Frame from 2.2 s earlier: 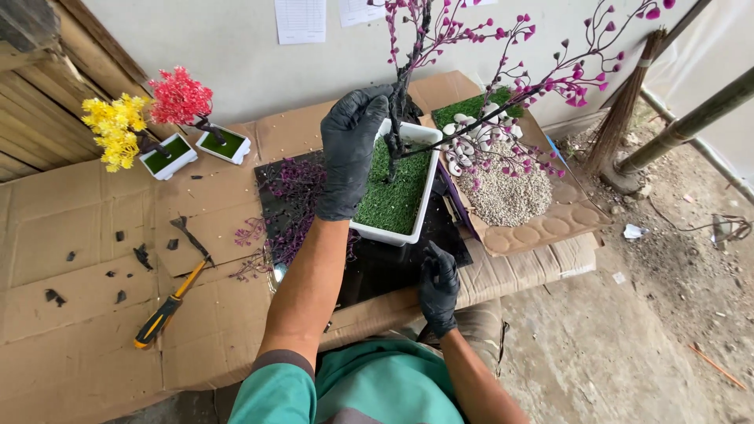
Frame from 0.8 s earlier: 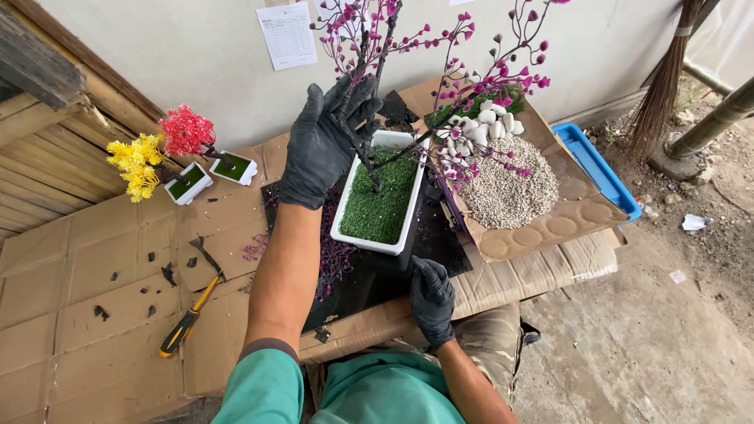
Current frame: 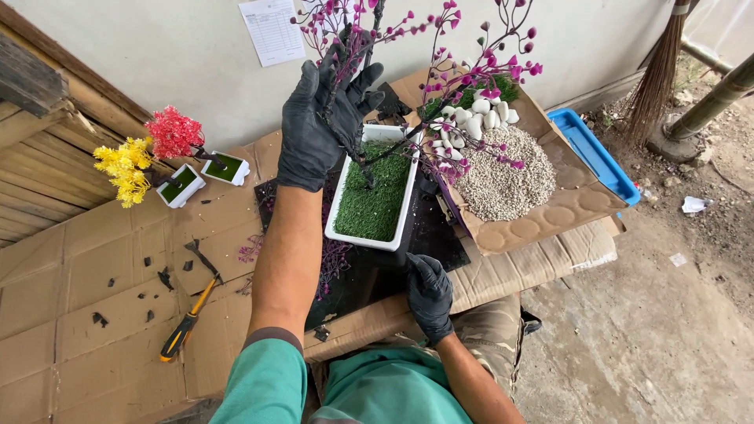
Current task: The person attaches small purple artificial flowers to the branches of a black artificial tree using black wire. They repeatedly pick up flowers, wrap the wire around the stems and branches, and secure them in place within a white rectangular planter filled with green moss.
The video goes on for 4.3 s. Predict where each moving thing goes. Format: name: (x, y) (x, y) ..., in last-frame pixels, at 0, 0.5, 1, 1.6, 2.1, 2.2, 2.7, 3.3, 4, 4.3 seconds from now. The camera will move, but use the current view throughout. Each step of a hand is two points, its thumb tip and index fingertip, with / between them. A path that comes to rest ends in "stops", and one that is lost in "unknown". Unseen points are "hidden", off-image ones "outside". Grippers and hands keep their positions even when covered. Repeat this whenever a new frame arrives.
left hand: (306, 68)/(346, 41) (306, 67)/(343, 41) (306, 68)/(349, 41) (291, 100)/(341, 74) (285, 118)/(334, 92) (285, 120)/(332, 94) (289, 141)/(328, 109) (321, 203)/(312, 189) (313, 269)/(303, 256) (303, 269)/(291, 255)
right hand: (415, 268)/(410, 256) (416, 267)/(409, 255) (417, 266)/(409, 255) (415, 265)/(408, 256) (415, 265)/(407, 254) (415, 265)/(406, 255) (412, 263)/(404, 256) (404, 265)/(398, 257) (337, 250)/(336, 243) (350, 259)/(353, 258)

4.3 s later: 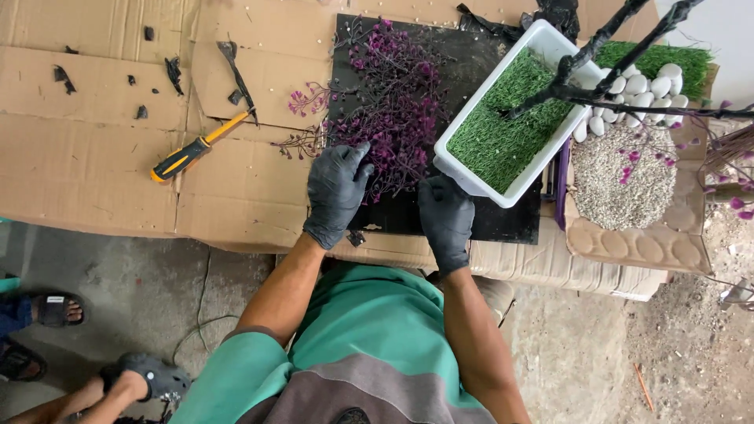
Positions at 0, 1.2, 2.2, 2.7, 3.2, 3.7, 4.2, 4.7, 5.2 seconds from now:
small purple flower sprig: hidden (423, 157) (448, 181) (430, 193) (392, 184) (408, 154) (430, 176) (457, 181) (422, 184)
left hand: (370, 166)/(367, 144) (384, 187)/(383, 172) (380, 175)/(385, 172) (387, 199)/(393, 196) (369, 210)/(367, 202) (377, 233)/(373, 229) (366, 183)/(360, 172) (394, 179)/(389, 177) (406, 183)/(398, 163)
right hand: (424, 182)/(427, 183) (424, 197)/(427, 197) (434, 213)/(441, 210) (438, 217)/(444, 215) (412, 203)/(416, 201) (397, 176)/(397, 169) (459, 179)/(459, 179) (469, 175)/(475, 183) (434, 183)/(441, 181)

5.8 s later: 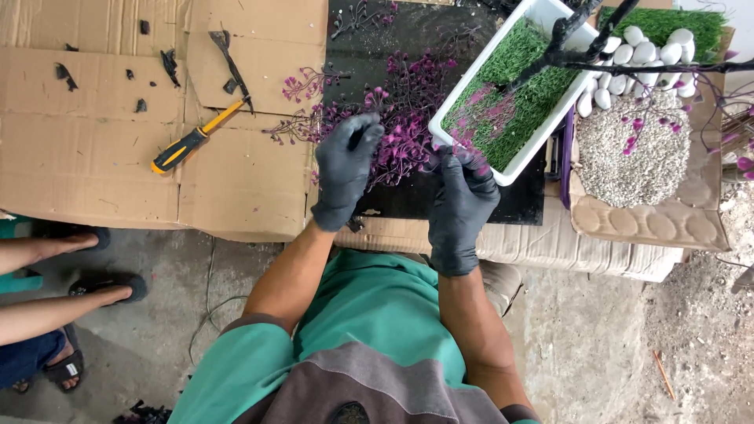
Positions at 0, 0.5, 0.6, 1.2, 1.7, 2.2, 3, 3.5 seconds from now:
small purple flower sprig: (475, 121) (466, 125) (446, 131) (446, 142) (477, 138) (458, 134) (489, 144) (496, 160)
branching purple flower sprig: (401, 141) (398, 157) (396, 152) (377, 153) (389, 161) (394, 154) (401, 144) (385, 175)
left hand: (379, 124)/(370, 112) (421, 176)/(423, 155) (416, 169)/(411, 157) (387, 158)/(387, 150) (426, 187)/(419, 161) (447, 184)/(438, 169) (431, 186)/(429, 176) (445, 192)/(441, 177)
right hand: (447, 156)/(452, 155) (437, 163)/(441, 166) (429, 163)/(433, 166) (436, 178)/(443, 177) (444, 183)/(449, 182) (434, 187)/(438, 187) (454, 185)/(455, 192) (447, 187)/(451, 189)

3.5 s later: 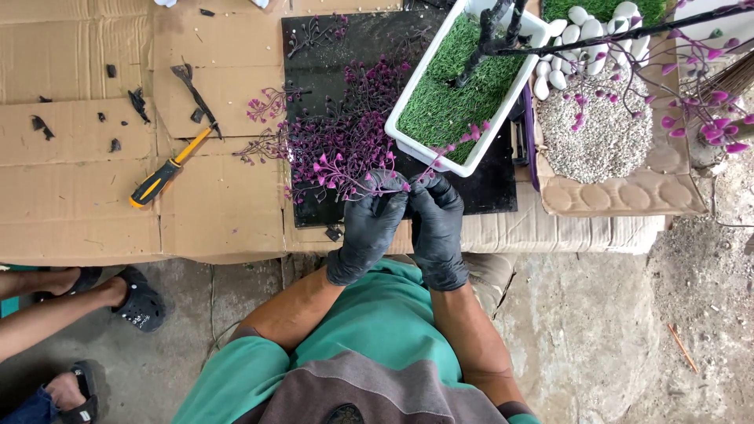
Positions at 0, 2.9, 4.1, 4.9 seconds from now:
branching purple flower sprig: (348, 180) (423, 31) (436, 33) outside
left hand: (408, 188)/(401, 175) (453, 72)/(463, 62) (453, 81)/(464, 71) (472, 24)/(480, 3)
right hand: (410, 184)/(414, 185) outside (653, 0)/outside (657, 5)/outside

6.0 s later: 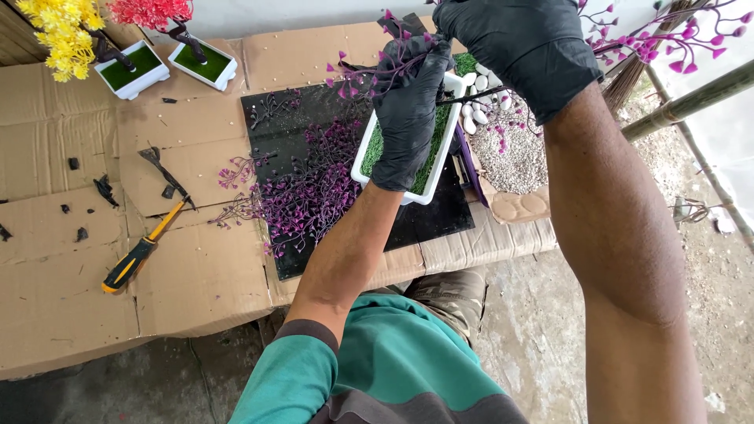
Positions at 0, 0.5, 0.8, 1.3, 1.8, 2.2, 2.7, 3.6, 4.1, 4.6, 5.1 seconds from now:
branching purple flower sprig: (379, 65) (379, 65) (378, 65) (382, 66) (382, 69) (384, 67) (381, 64) (377, 63) (346, 78) (403, 155) (431, 141)
left hand: (434, 72)/(439, 48) (433, 77)/(438, 51) (441, 65)/(430, 48) (436, 78)/(441, 54) (433, 82)/(442, 56) (431, 83)/(441, 61) (431, 80)/(438, 53) (426, 66)/(420, 44) (411, 114)/(400, 104) (430, 200)/(417, 192) (422, 210)/(418, 203)

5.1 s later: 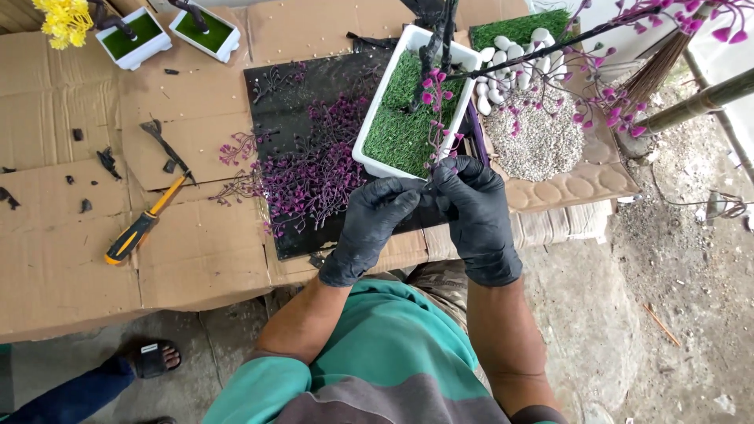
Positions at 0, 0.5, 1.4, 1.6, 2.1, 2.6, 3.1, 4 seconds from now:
branching purple flower sprig: (437, 115) (420, 129) (428, 151) (438, 145) (513, 74) outside outside outside
left hand: (424, 190)/(421, 182) (415, 189)/(413, 189) (410, 185)/(407, 178) (407, 176)/(406, 170) (434, 104)/(434, 93) (450, 19)/outside (451, 18)/outside (452, 19)/outside
right hand: (437, 163)/(440, 174) (421, 172)/(425, 174) (405, 176)/(414, 170) (407, 163)/(416, 161) (455, 82)/(454, 95) outside outside outside

